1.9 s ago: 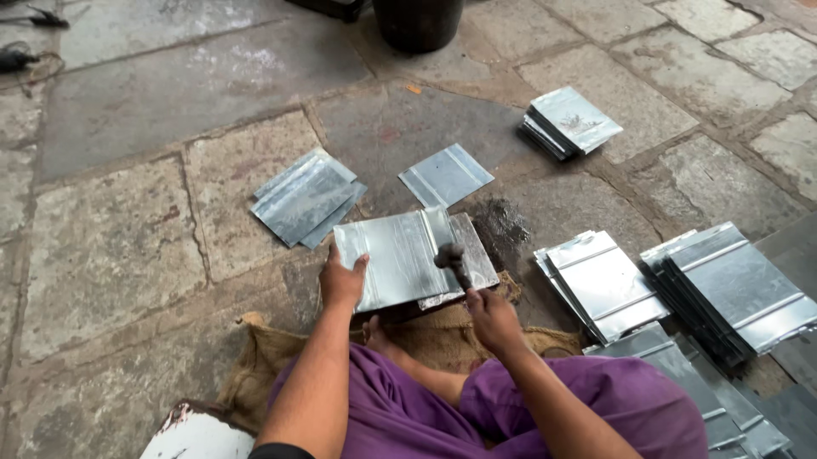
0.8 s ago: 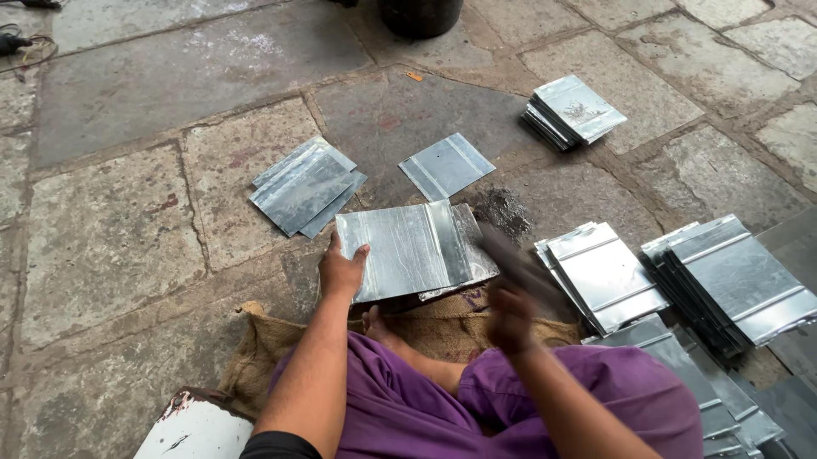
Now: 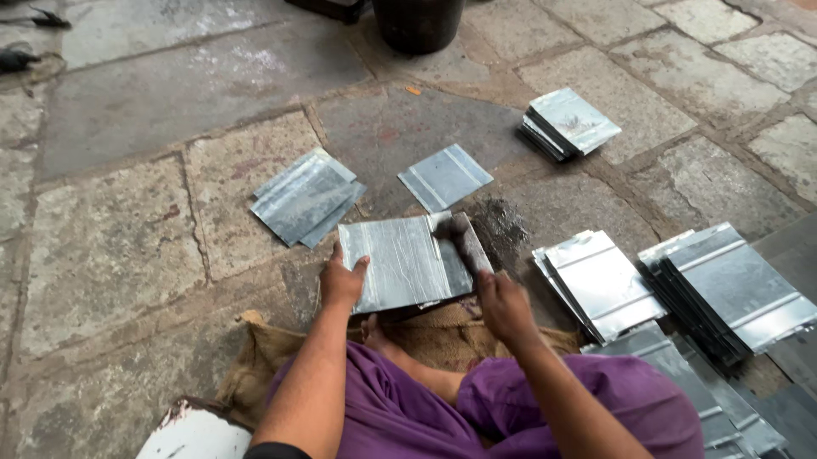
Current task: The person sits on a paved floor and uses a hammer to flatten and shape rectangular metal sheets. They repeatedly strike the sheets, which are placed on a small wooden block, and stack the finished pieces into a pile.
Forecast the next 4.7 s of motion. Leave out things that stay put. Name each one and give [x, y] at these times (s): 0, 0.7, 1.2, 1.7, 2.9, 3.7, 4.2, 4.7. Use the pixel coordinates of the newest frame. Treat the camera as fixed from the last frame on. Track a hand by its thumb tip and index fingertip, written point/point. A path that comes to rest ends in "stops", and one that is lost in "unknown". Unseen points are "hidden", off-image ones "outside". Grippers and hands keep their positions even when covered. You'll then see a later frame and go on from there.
ball-peen hammer: [468, 247] [516, 221] [463, 267] [494, 255] [542, 262] [481, 248] [473, 255] [641, 288]
right hand: [486, 273]/[482, 294] [530, 258]/[517, 266] [475, 290]/[477, 272] [495, 297]/[493, 290] [505, 292]/[512, 271] [485, 285]/[487, 277] [482, 288]/[484, 265] [560, 295]/[559, 272]

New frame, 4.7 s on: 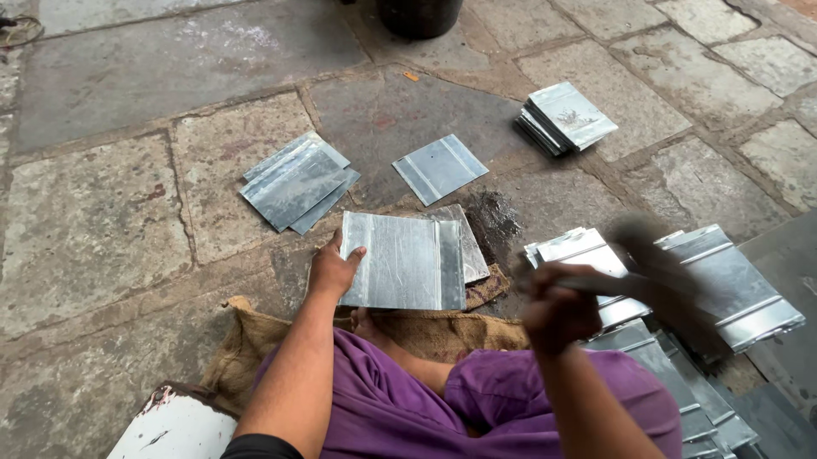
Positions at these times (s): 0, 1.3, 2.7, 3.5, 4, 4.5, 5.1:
ball-peen hammer: [632, 283] [565, 256] [460, 240] [492, 199] [461, 231] [552, 204] [553, 239]
left hand: [365, 250]/[336, 229] [363, 249]/[352, 233] [360, 249]/[351, 234] [358, 250]/[353, 234] [358, 251]/[353, 247] [357, 251]/[358, 250] [334, 271]/[373, 241]
right hand: [552, 288]/[551, 265] [511, 273]/[512, 253] [482, 268]/[480, 242] [495, 245]/[496, 224] [470, 262]/[475, 245] [534, 240]/[531, 221] [538, 260]/[535, 254]

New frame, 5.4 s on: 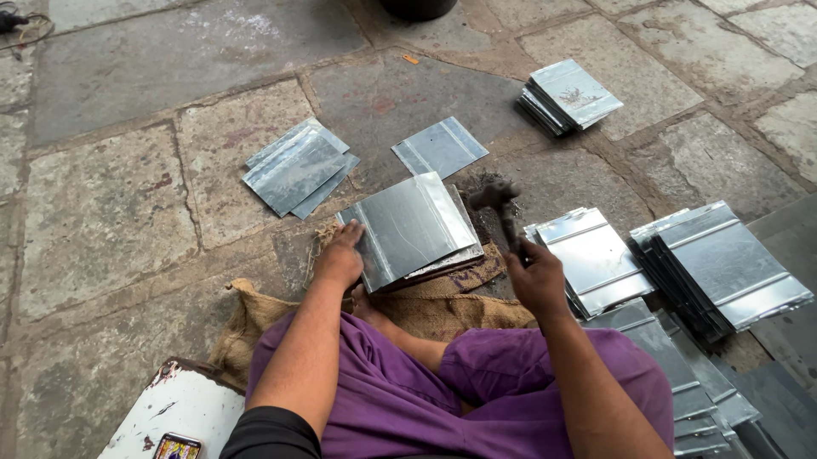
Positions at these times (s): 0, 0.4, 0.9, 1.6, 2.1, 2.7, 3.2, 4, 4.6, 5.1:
ball-peen hammer: [507, 224] [485, 238] [487, 241] [487, 241] [488, 244] [484, 243] stops
left hand: [354, 251]/[364, 221] [385, 255]/[365, 225] [437, 303]/[442, 288] [540, 431]/[557, 415] [544, 447]/[558, 431] [524, 456]/[535, 443] [554, 449]/[566, 439] outside [464, 311]/[460, 286] [392, 232]/[350, 227]
right hand: [507, 255]/[510, 243] [490, 265]/[495, 242] [492, 265]/[496, 244] [492, 267]/[495, 243] [491, 269]/[494, 246] [485, 266]/[489, 243] stops

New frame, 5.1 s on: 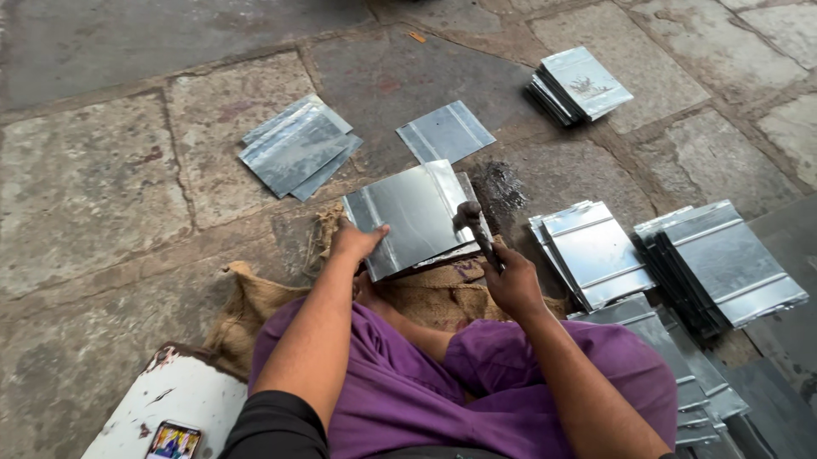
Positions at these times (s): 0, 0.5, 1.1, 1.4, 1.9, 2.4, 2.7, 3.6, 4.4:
ball-peen hammer: [483, 240] [530, 210] [692, 265] [459, 250] [502, 245] [622, 284] [504, 224] [673, 287] [568, 277]
rectangular galvanized metal sheet: [408, 217] [406, 229] [392, 211] [389, 210] [391, 213] [392, 216] [390, 216] [396, 226] [395, 229]
left hand: [386, 228]/[341, 220] [374, 226]/[345, 225] [373, 216]/[323, 222] [371, 213]/[321, 217] [370, 217]/[323, 212] stops
right hand: [484, 264]/[492, 246] [521, 243]/[535, 210] [678, 258]/[670, 247] [477, 266]/[482, 244] [487, 265]/[492, 249] [554, 279]/[567, 256] [501, 261]/[506, 242] [614, 288]/[626, 249] [518, 269]/[528, 246]

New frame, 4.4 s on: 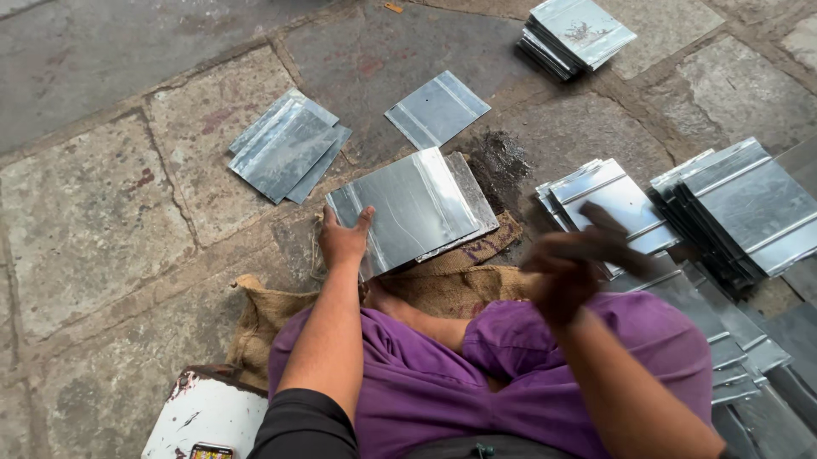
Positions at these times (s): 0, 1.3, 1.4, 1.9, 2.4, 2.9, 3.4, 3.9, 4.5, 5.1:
ball-peen hammer: [594, 247] [539, 216] [469, 221] [626, 242] [762, 221] [609, 131] [489, 181] [459, 207] [480, 195] [488, 194]
left hand: [374, 209]/[322, 205] [371, 212]/[319, 206] [370, 213]/[321, 207] [372, 215]/[318, 206] [374, 222]/[319, 206] [371, 223]/[315, 212] [371, 222]/[315, 209] [372, 225]/[315, 210] stops
right hand: [536, 246]/[545, 219] [536, 248]/[540, 232] [489, 236]/[488, 221] [558, 238]/[559, 209] [633, 235]/[650, 199] [594, 194]/[585, 164] [496, 214]/[495, 204] [484, 225]/[487, 207] [500, 214]/[490, 211] [493, 220]/[490, 212]

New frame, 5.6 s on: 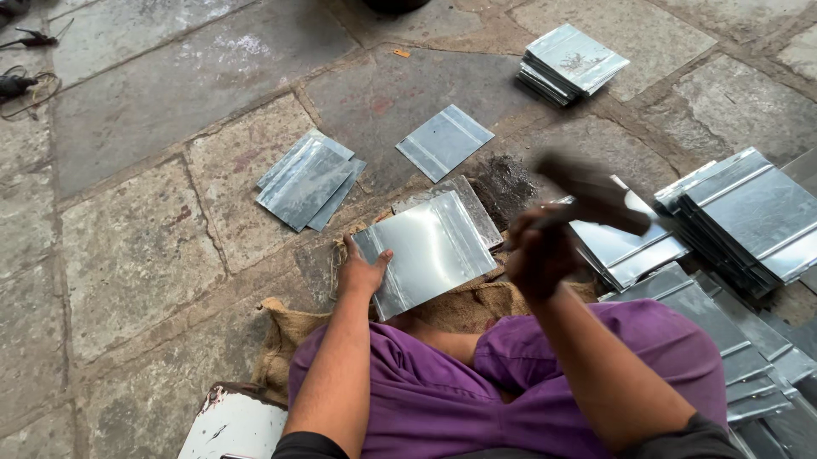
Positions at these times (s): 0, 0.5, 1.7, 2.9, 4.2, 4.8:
ball-peen hammer: [562, 212] [519, 182] [467, 195] [490, 243] [472, 248] [472, 248]
rectangular galvanized metal sheet: [423, 254] [421, 253] [418, 252] [377, 251] [421, 142] [421, 142]
left hand: [391, 252]/[339, 233] [392, 250]/[338, 232] [384, 244]/[345, 246] [312, 236]/[304, 238] [373, 237]/[369, 236] [369, 232]/[365, 228]
right hand: [526, 233]/[529, 210] [503, 214]/[501, 198] [479, 221]/[479, 206] [493, 262]/[498, 245] [674, 223]/[678, 234] [676, 229]/[679, 242]

